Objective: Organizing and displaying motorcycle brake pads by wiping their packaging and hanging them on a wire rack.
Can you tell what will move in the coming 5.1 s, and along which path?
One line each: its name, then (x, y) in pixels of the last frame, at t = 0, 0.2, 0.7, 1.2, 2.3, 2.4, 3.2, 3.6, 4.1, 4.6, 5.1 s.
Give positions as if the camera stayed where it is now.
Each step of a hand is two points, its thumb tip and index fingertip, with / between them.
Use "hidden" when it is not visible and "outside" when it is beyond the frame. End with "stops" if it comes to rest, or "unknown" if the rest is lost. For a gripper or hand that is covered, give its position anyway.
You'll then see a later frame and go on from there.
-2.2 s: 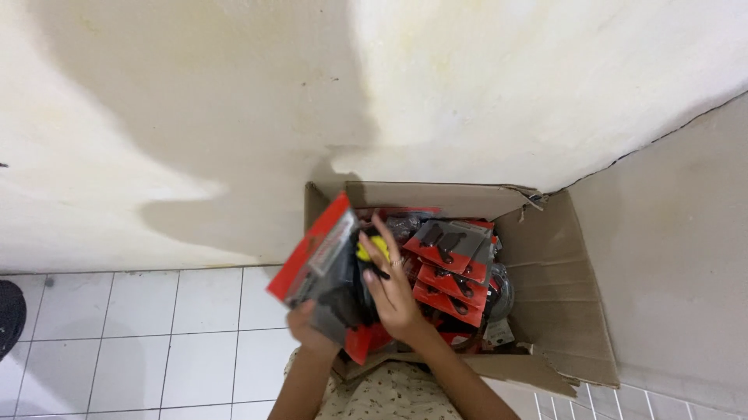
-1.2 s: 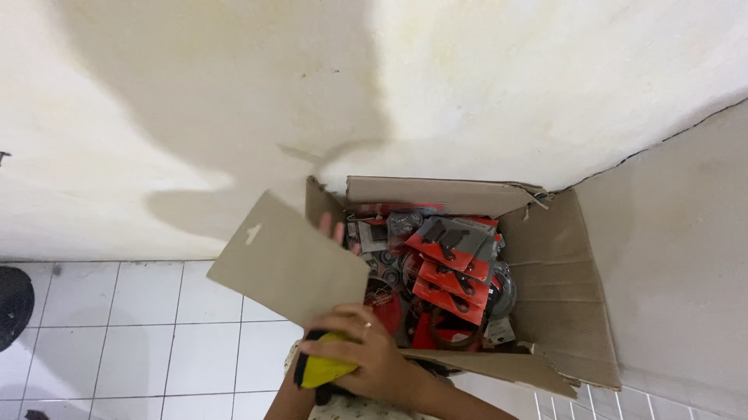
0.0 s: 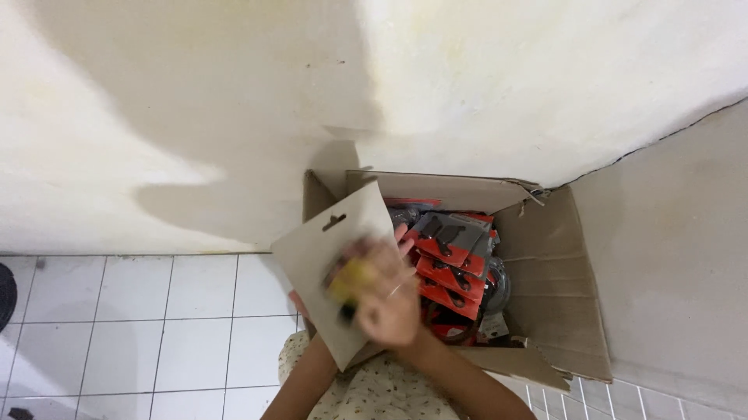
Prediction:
red and gray brake pad package: (341, 266) (352, 278) (358, 285) (329, 278) (300, 255) (302, 250) (335, 287) (321, 278) (350, 297) (292, 258) (360, 242)
yellow and black cloth: (351, 282) (352, 280) (331, 269) (360, 228) (349, 292) (335, 321) (336, 232) (320, 235) (318, 236) (333, 308) (435, 284)
left hand: (340, 240)/(378, 219) (335, 242)/(375, 218) (302, 297)/(342, 262) (300, 269)/(344, 227) (269, 281)/(307, 223) (250, 275)/(301, 206) (329, 260)/(354, 219) (289, 271)/(324, 228) (281, 322)/(311, 281) (259, 270)/(288, 216) (334, 272)/(322, 235)
right hand: (343, 310)/(328, 288) (357, 272)/(351, 241) (332, 265)/(317, 246) (354, 247)/(334, 227) (359, 294)/(345, 264) (356, 316)/(329, 291) (335, 247)/(316, 218) (304, 280)/(308, 229) (311, 255)/(293, 222) (319, 341)/(327, 277) (426, 268)/(428, 248)

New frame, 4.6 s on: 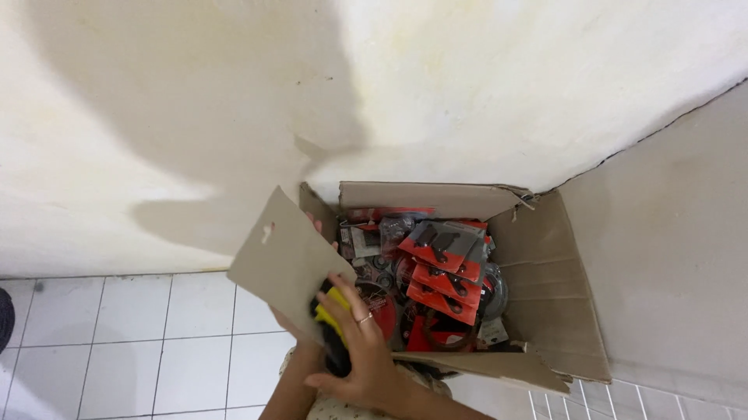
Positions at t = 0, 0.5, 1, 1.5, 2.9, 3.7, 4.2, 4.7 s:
red and gray brake pad package: (292, 268) (359, 252) (351, 257) (338, 248) (364, 277) (371, 286) (395, 295) (396, 304)
yellow and black cloth: (333, 317) (434, 293) (411, 242) (402, 277) (400, 267) (378, 239) (362, 276) (371, 277)
left hand: (260, 280)/(288, 226) (334, 281)/(322, 245) (332, 274)/(344, 260) (318, 265)/(343, 250) (346, 293)/(354, 276) (362, 298)/(365, 281) (367, 299)/(372, 297) (373, 301)/(381, 290)
right hand: (319, 350)/(327, 286) (425, 277)/(427, 257) (405, 256)/(404, 229) (398, 279)/(397, 262) (382, 272)/(376, 259) (370, 249)/(367, 218) (364, 266)/(342, 271) (371, 272)/(354, 278)

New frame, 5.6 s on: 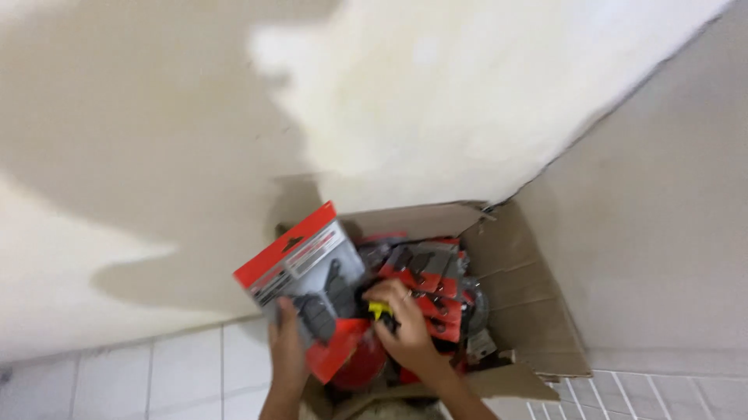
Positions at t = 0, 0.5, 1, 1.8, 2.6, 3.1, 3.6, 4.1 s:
red and gray brake pad package: (313, 289) (431, 333) (613, 400) hidden hidden hidden hidden hidden
yellow and black cloth: (380, 309) (456, 349) (506, 389) outside stops
right hand: (382, 317)/(373, 294) (413, 362)/(413, 337) outside unknown

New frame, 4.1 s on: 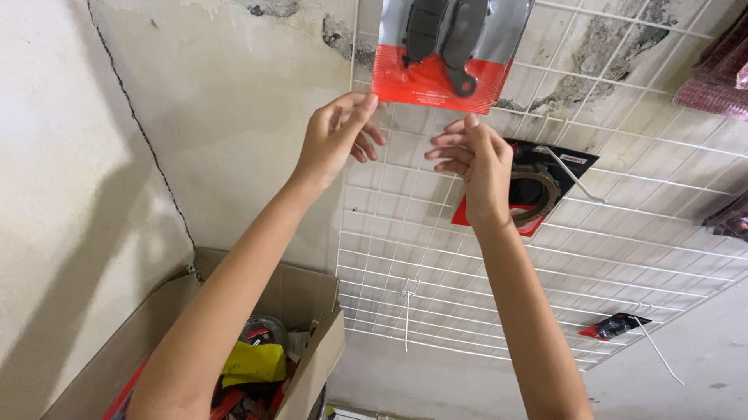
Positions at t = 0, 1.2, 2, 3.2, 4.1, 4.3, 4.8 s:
yellow and black cloth: (254, 365) (267, 299) (233, 284) (242, 269) (246, 279) (243, 268) (178, 345)
red and gray brake pad package: hidden (1, 312) (1, 312) (170, 339) (143, 384) (146, 382) outside
left hand: (369, 98)/(379, 111) (123, 414)/(136, 402) outside (228, 323)/(191, 316) (206, 372)/(137, 373) (192, 378)/(129, 370) outside/(52, 414)
right hand: (476, 117)/(451, 131) (244, 336)/(247, 315) (221, 251)/(211, 269) (229, 258)/(227, 261) (229, 268)/(228, 270) (229, 254)/(223, 255) (164, 345)/(163, 330)

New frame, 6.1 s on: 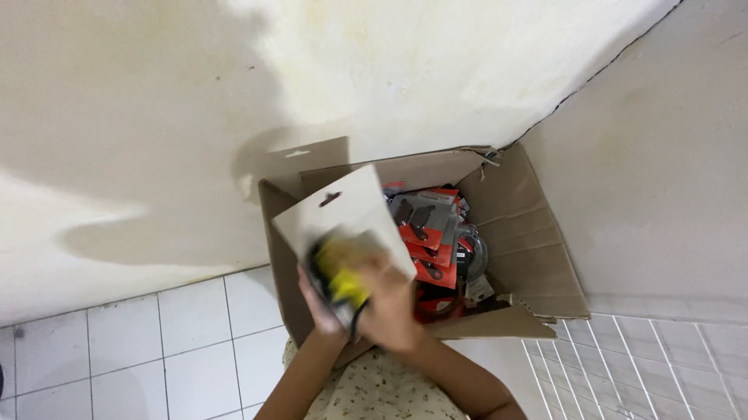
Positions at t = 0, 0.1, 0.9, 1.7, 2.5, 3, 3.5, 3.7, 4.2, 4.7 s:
yellow and black cloth: (339, 274) (337, 281) (371, 220) (373, 280) (429, 252) (411, 299) (361, 327) (425, 238) (357, 276) (377, 253)
red and gray brake pad package: (345, 239) (352, 240) (368, 277) (313, 243) (311, 241) (319, 239) (332, 240) (324, 243) (368, 255) (358, 254)
left hand: (291, 271)/(324, 241) (295, 268)/(325, 245) (342, 277)/(361, 267) (278, 255)/(306, 232) (277, 258)/(302, 230) (270, 254)/(305, 225) (283, 257)/(319, 227) (289, 259)/(321, 229) (315, 262)/(354, 248) (319, 276)/(345, 261)
right hand: (351, 269)/(348, 252) (352, 268)/(340, 261) (362, 233)/(352, 218) (372, 285)/(365, 277) (398, 271)/(396, 256) (380, 289)/(387, 261) (396, 291)/(390, 275) (396, 276)/(395, 258) (340, 297)/(353, 263) (346, 277)/(350, 256)

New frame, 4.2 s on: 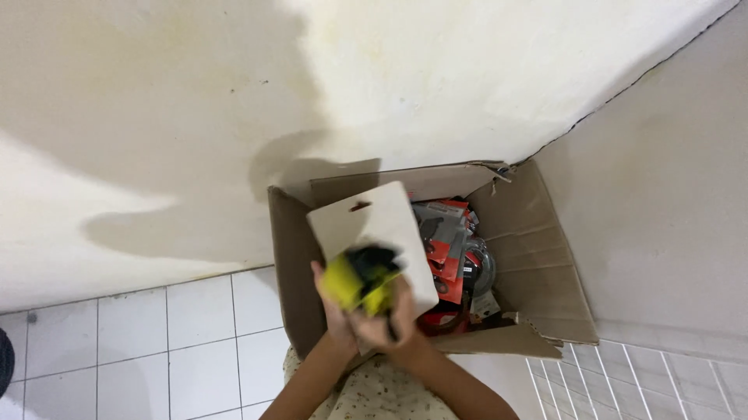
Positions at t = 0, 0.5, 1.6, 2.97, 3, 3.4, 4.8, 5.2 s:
yellow and black cloth: (362, 278) (383, 255) (412, 185) (337, 280) (349, 254) (325, 260) (339, 240) (355, 224)
red and gray brake pad package: (374, 257) (365, 255) (355, 264) (347, 239) (352, 248) (350, 253) (342, 270) (338, 283)
left hand: (321, 261)/(360, 249) (325, 275)/(352, 262) (322, 279)/(343, 264) (300, 263)/(321, 244) (302, 263)/(323, 244) (315, 264)/(338, 237) (321, 258)/(337, 237) (312, 257)/(314, 233)
right hand: (344, 298)/(359, 265) (352, 278)/(355, 257) (376, 213)/(397, 187) (354, 295)/(331, 266) (365, 284)/(342, 251) (332, 287)/(319, 247) (317, 251)/(322, 234) (331, 234)/(337, 213)

